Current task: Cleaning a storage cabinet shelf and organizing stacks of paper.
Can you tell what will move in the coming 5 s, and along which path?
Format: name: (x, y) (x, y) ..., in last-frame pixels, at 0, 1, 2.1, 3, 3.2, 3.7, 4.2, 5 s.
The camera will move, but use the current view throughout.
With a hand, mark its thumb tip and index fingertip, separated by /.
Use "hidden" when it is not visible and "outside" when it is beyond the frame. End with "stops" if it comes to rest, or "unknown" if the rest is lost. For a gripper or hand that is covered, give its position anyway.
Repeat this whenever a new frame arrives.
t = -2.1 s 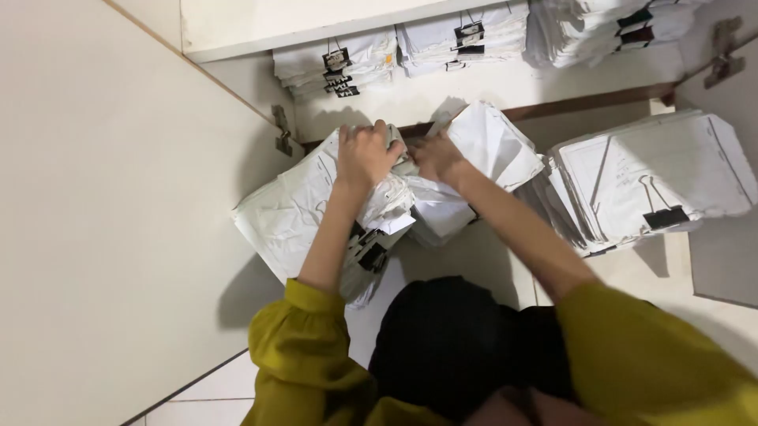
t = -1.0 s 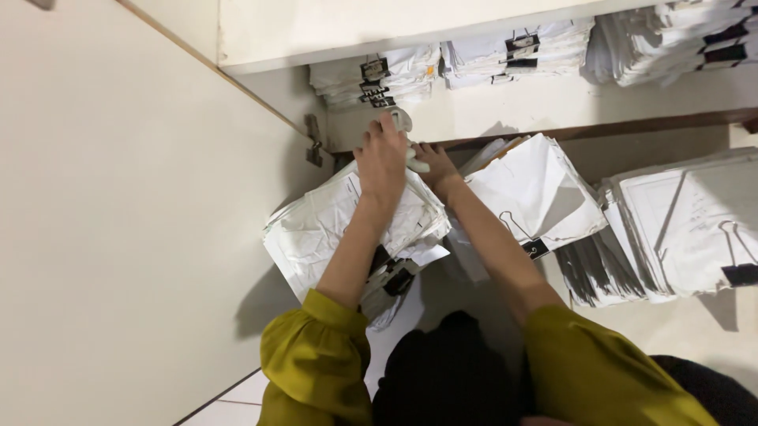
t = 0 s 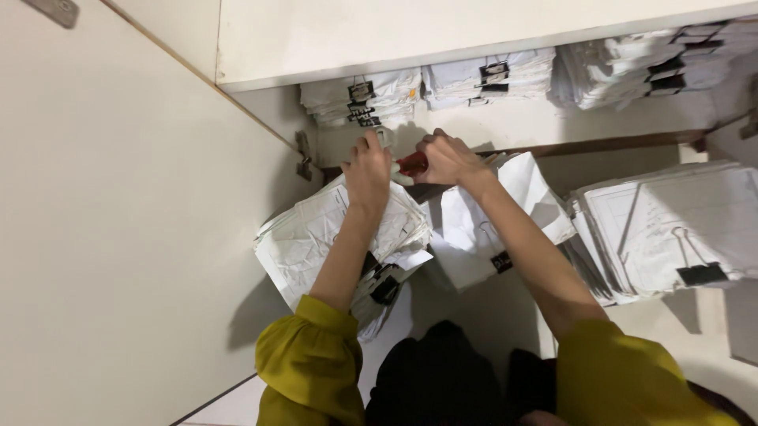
grey-green cleaning cloth: (392, 160) (448, 146) (679, 124) (625, 67) (554, 78) (413, 138) (431, 143) outside
orange Mr Muscle spray bottle: (413, 163) (566, 158) (666, 172) (679, 136) (627, 145) (489, 164) (492, 178) outside
left hand: (389, 151)/(372, 141) (476, 137)/(452, 147) (710, 187)/(716, 145) (640, 73)/(637, 55) (564, 84)/(565, 66) (415, 134)/(408, 120) (446, 141)/(439, 124) outside
right hand: (413, 180)/(422, 160) (618, 195)/(642, 157) (745, 157)/outside (725, 49)/(725, 47) (648, 71)/(645, 73) (455, 113)/(458, 105) (463, 136)/(467, 121) outside

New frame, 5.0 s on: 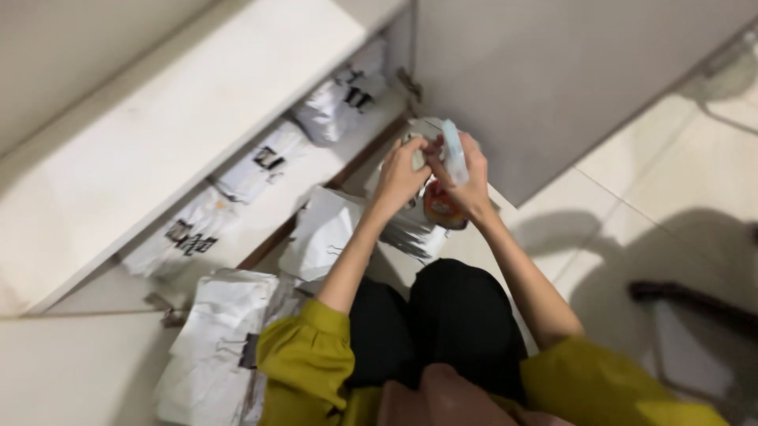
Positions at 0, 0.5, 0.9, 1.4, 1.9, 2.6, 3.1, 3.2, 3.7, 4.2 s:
grey-green cleaning cloth: (417, 154) (483, 158) (478, 172) (475, 165) (392, 148) (330, 16) outside outside outside outside
orange Mr Muscle spray bottle: (447, 189) (504, 198) (488, 207) (480, 222) stops
left hand: (428, 166)/(425, 149) (490, 175)/(489, 164) (483, 168)/(473, 138) (477, 132)/(465, 140) (373, 157)/(376, 146) (286, 46)/(278, 34) (287, 47)/(271, 24) (287, 48)/(271, 27) (331, 11)/outside (335, 7)/outside
right hand: (428, 155)/(439, 141) (496, 175)/(521, 156) (481, 203)/(504, 172) (494, 168)/(503, 138) (420, 112)/(401, 115) (314, 46)/(287, 5) (296, 7)/outside (296, 8)/outside outside outside

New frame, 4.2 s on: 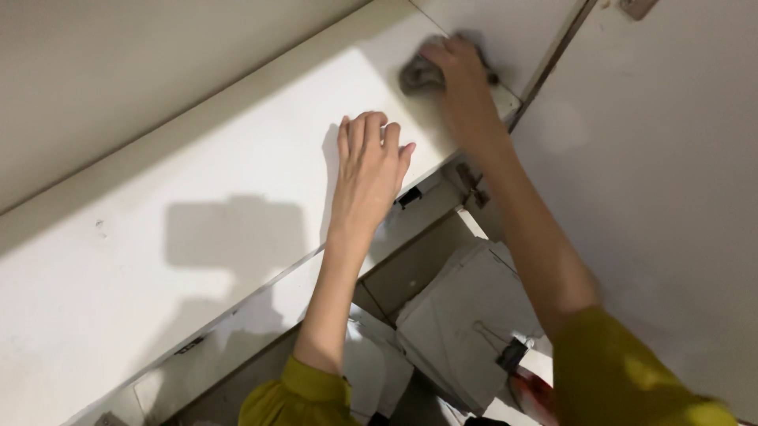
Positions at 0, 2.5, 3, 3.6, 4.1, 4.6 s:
grey-green cleaning cloth: (441, 66) hidden (314, 99) (294, 78) (253, 131) (230, 238)
left hand: (412, 149)/(390, 131) (403, 133)/(384, 122) (374, 127)/(371, 107) (195, 226)/(185, 207) (190, 229)/(184, 212) (172, 233)/(152, 207)

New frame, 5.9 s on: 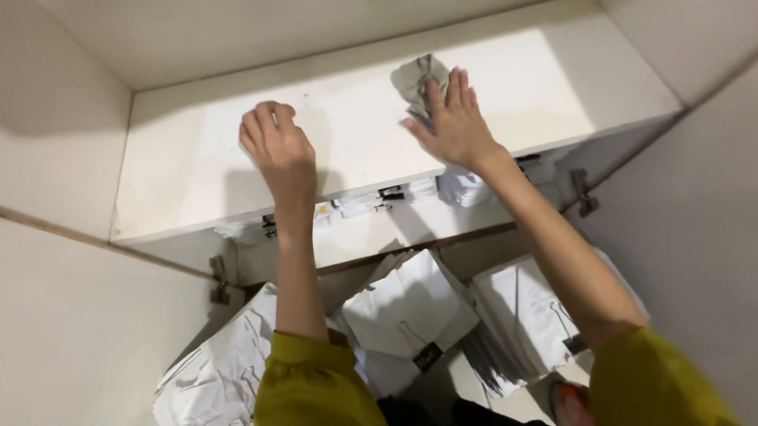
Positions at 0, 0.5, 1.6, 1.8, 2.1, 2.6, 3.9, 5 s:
grey-green cleaning cloth: (423, 86) (314, 121) (368, 102) (356, 88) (367, 61) (294, 79) (278, 64) (295, 123)
left hand: (289, 128)/(293, 111) (279, 124)/(276, 103) (273, 138)/(274, 123) (269, 136)/(271, 125) (265, 140)/(267, 124) (266, 147)/(268, 123) (267, 149)/(253, 115) (155, 204)/(139, 181)
right hand: (412, 109)/(433, 72) (322, 147)/(308, 132) (384, 136)/(371, 124) (374, 104)/(362, 93) (378, 68)/(379, 41) (304, 81)/(287, 77) (298, 79)/(291, 54) (304, 152)/(303, 112)

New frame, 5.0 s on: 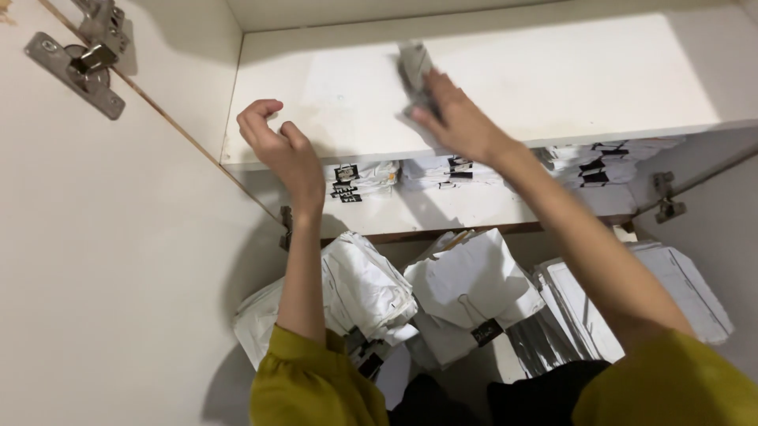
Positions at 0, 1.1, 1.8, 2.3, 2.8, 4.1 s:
grey-green cleaning cloth: (416, 73) (336, 79) (322, 59) (299, 116) (293, 101) hidden
left hand: (285, 131)/(279, 109) (284, 128)/(279, 107) (292, 120)/(287, 92) (290, 123)/(279, 102) (220, 129)/(218, 109) (207, 142)/(189, 121)
right hand: (419, 101)/(424, 64) (358, 105)/(337, 87) (343, 74)/(329, 60) (313, 141)/(293, 109) (302, 80)/(297, 76) (242, 160)/(200, 145)

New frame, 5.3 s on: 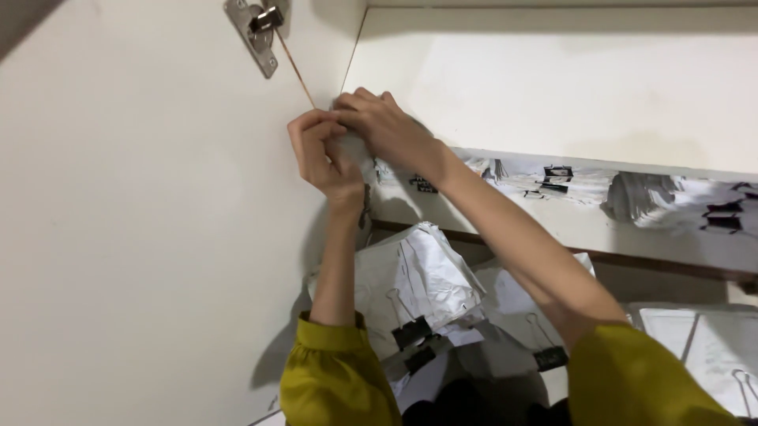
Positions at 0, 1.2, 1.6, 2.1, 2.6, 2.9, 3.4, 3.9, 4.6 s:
grey-green cleaning cloth: (358, 142) (457, 63) (465, 107) (507, 66) (498, 110) (482, 92) (342, 69) (319, 79) (339, 116)
left hand: (324, 132)/(336, 127) (388, 99)/(397, 85) (395, 87)/(399, 73) (403, 92)/(411, 92) (398, 95)/(405, 94) (381, 106)/(384, 73) (371, 100)/(352, 81) (316, 163)/(298, 131) (310, 161)/(291, 124)
right hand: (366, 128)/(338, 118) (443, 88)/(447, 56) (462, 135)/(449, 110) (522, 59)/(509, 40) (497, 140)/(492, 131) (507, 56)/(488, 69) (354, 91)/(334, 63) (321, 93)/(299, 60) (347, 114)/(330, 98)

